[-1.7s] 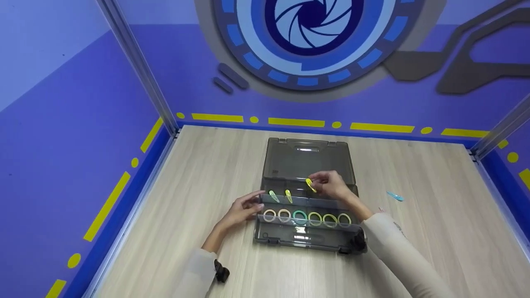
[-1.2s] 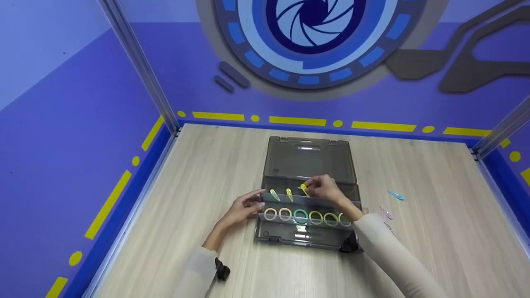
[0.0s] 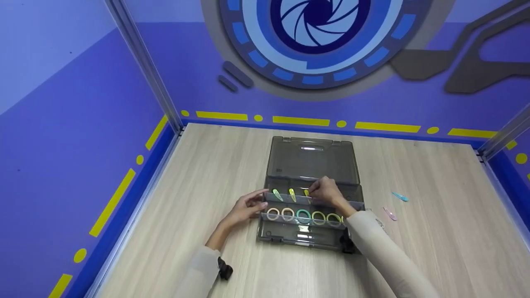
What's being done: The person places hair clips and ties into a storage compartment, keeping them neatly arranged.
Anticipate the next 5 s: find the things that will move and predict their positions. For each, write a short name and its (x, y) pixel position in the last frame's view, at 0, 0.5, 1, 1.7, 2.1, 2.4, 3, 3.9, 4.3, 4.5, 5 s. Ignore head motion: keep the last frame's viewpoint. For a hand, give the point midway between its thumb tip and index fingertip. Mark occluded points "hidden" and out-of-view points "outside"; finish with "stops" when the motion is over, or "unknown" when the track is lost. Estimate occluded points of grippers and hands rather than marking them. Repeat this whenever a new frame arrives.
pink hair clip: (390, 214) (390, 214) (390, 214) (390, 214) (390, 214) (391, 215) (389, 219) (385, 211) (390, 198) (382, 192) (353, 183)
right hand: (312, 197) (311, 196) (321, 188) (388, 198) (395, 215) (397, 216) (393, 217) (386, 215) (389, 201) (381, 195) (355, 186)

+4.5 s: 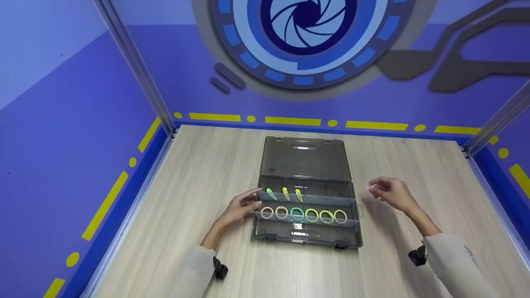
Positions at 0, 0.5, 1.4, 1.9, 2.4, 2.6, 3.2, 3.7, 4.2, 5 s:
pink hair clip: (372, 188) (344, 180) (315, 187) (311, 194) stops
right hand: (372, 191) (346, 183) (319, 190) (318, 197) (318, 197) (316, 197) (328, 189) (361, 183) (400, 195) (392, 193)

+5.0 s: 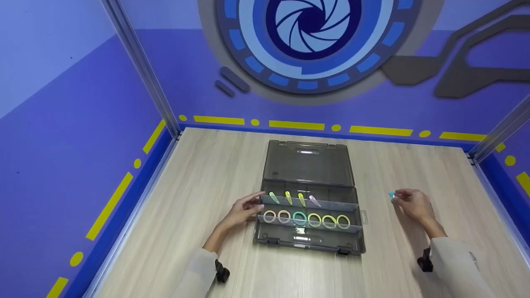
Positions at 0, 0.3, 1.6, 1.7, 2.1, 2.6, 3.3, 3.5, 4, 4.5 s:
blue hair clip: (393, 195) (390, 195) (384, 194) (383, 191) (374, 186) (355, 181) (333, 190) (328, 193) (324, 198) (325, 199)
right hand: (396, 199) (394, 197) (386, 198) (386, 196) (378, 189) (358, 184) (337, 193) (333, 197) (330, 200) (331, 201)

